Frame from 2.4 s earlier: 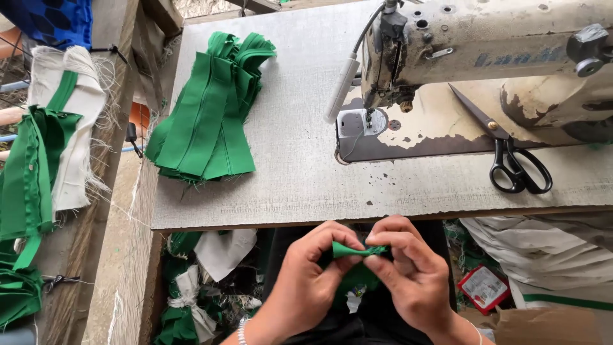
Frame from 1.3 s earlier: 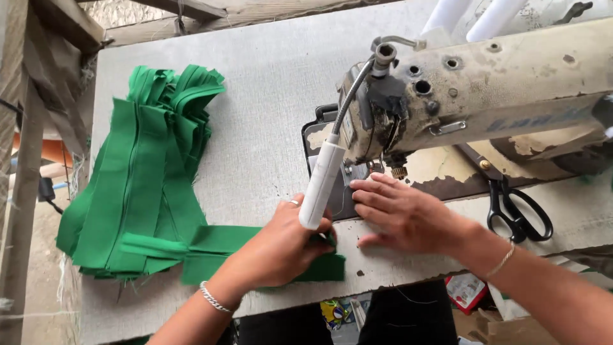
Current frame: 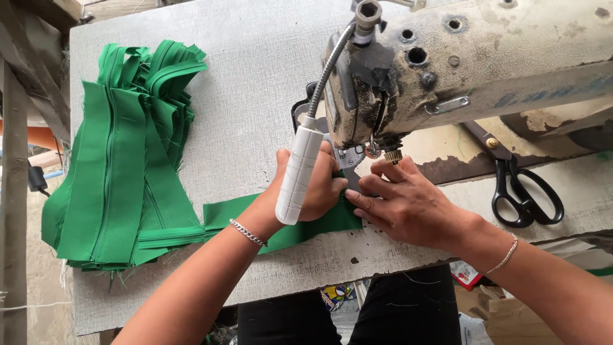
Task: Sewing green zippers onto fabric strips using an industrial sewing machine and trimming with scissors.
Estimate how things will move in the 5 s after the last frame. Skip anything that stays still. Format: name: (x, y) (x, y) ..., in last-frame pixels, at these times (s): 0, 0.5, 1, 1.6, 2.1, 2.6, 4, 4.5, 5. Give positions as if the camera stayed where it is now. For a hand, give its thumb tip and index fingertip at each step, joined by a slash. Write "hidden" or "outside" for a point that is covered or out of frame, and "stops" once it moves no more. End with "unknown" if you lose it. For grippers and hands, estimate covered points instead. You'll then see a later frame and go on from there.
green fabric strip with zipper: (273, 222) (274, 222) (274, 216) (273, 210) (269, 208) (270, 201) (270, 207) stops
left hand: (345, 185)/(335, 178) (337, 175)/(336, 164) (350, 168)/(340, 165) (343, 161)/(330, 159) (343, 222)/(342, 197) (335, 177)/(332, 166) (348, 166)/(336, 157) (347, 161)/(334, 153) (344, 170)/(336, 161)
right hand: (354, 209)/(347, 196) (356, 208)/(344, 196) (354, 211)/(346, 199) (352, 207)/(347, 198) (353, 211)/(345, 194) (351, 203)/(338, 184) (354, 210)/(345, 194) stops

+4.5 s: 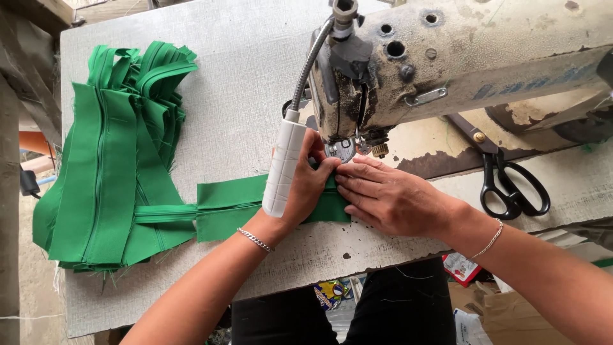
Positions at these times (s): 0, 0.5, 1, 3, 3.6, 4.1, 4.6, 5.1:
green fabric strip with zipper: (263, 203) (263, 205) (262, 191) (260, 174) (262, 183) (260, 188) (258, 179) (257, 177)
left hand: (338, 158)/(324, 150) (334, 167)/(326, 158) (330, 196)/(333, 170) (328, 192)/(329, 157) (332, 205)/(329, 167) (336, 209)/(330, 174) (334, 204)/(326, 170) (335, 202)/(323, 173)
right hand: (342, 208)/(334, 189) (344, 208)/(334, 187) (346, 193)/(336, 175) (566, 162)/(579, 213) (569, 157)/(566, 143) unknown

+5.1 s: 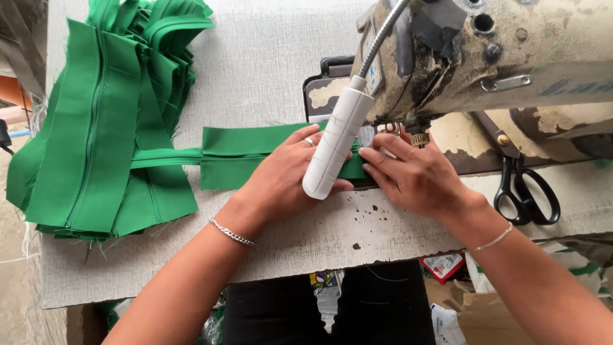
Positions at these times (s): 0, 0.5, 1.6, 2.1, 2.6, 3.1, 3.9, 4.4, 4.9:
green fabric strip with zipper: (270, 156) (273, 156) (276, 149) (279, 149) (280, 151) (282, 161) stops
left hand: (352, 192)/(341, 160) (349, 187)/(346, 144) (351, 181)/(350, 137) (350, 178)/(352, 137) (349, 183)/(353, 140) (350, 201)/(351, 158) (349, 191)/(349, 160) (363, 159)/(363, 138) (358, 152)/(360, 147)
right hand: (368, 167)/(362, 158) (368, 159)/(361, 142) (563, 162)/(581, 218) (571, 171)/(573, 221) (596, 165)/(587, 151) (599, 166)/(588, 152) (368, 161)/(369, 154) (369, 147)/(371, 148) (371, 148)/(366, 145)

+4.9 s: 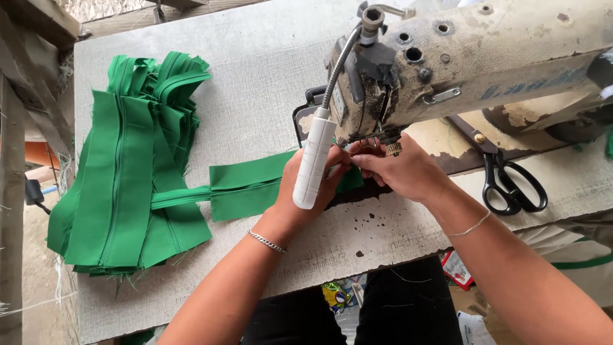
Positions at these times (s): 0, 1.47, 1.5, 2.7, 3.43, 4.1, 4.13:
left hand: (344, 166)/(345, 161) (340, 161)/(347, 155) (340, 161)/(348, 155) (355, 187)/(345, 161) (353, 177)/(353, 182) (351, 212)/(349, 178) (351, 211)/(349, 178)
right hand: (354, 160)/(350, 158) (361, 157)/(359, 160) (361, 157)/(359, 159) (356, 161)/(346, 162) (355, 176)/(354, 174) (353, 167)/(352, 163) (355, 168)/(353, 163)

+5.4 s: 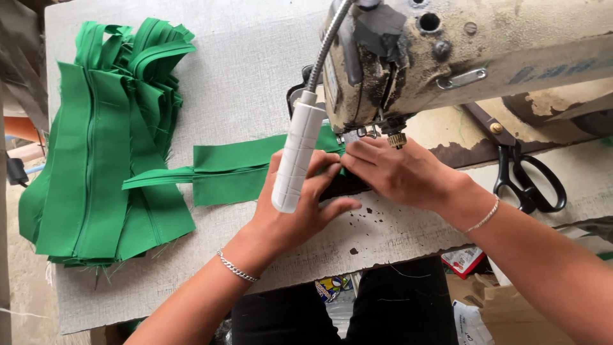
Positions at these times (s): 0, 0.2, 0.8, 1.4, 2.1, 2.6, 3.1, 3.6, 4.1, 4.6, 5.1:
left hand: (357, 206)/(339, 169) (350, 179)/(340, 164) (339, 170)/(351, 163) (350, 206)/(343, 169) (356, 205)/(337, 168) (350, 172)/(326, 151) (334, 151)/(334, 144) (344, 161)/(334, 149) (335, 153)/(343, 155) (348, 179)/(348, 161) (357, 202)/(345, 165)
right hand: (353, 167)/(355, 166) (356, 163)/(358, 163) (366, 156)/(364, 161) (371, 170)/(352, 162) (360, 155)/(349, 156) (352, 153)/(349, 149) (342, 139)/(343, 137) (347, 150)/(350, 143) (357, 158)/(358, 156) (375, 177)/(348, 157) (356, 186)/(348, 166)

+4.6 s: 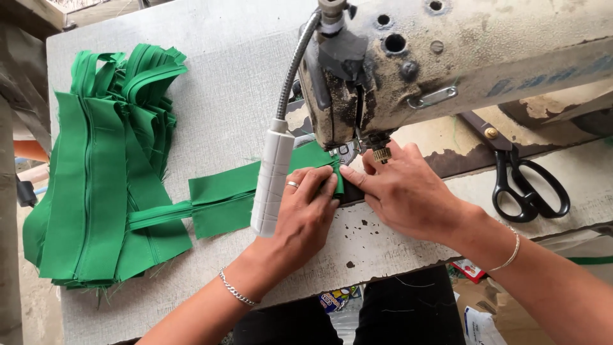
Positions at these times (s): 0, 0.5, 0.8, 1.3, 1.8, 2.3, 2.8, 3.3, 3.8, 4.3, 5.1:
green fabric strip with zipper: (257, 191) (257, 190) (254, 191) (252, 184) (257, 185) (252, 185) (255, 186) (252, 187) (251, 176) (248, 166) (253, 170)
left hand: (336, 194)/(336, 175) (348, 216)/(334, 178) (342, 223)/(329, 175) (345, 225)/(329, 180) (347, 240)/(332, 179) (349, 240)/(328, 174) (348, 239)/(327, 170) (351, 243)/(329, 169) (346, 230)/(322, 164) (340, 221)/(320, 162) (327, 164)/(320, 170)
right hand: (365, 189)/(337, 170) (346, 199)/(338, 179) (343, 206)/(332, 177) (342, 215)/(331, 179) (344, 206)/(342, 173) (341, 211)/(337, 170) (336, 216)/(336, 164) (346, 219)/(339, 169) (347, 211)/(338, 158) (352, 173)/(338, 155) (338, 164)/(336, 167)

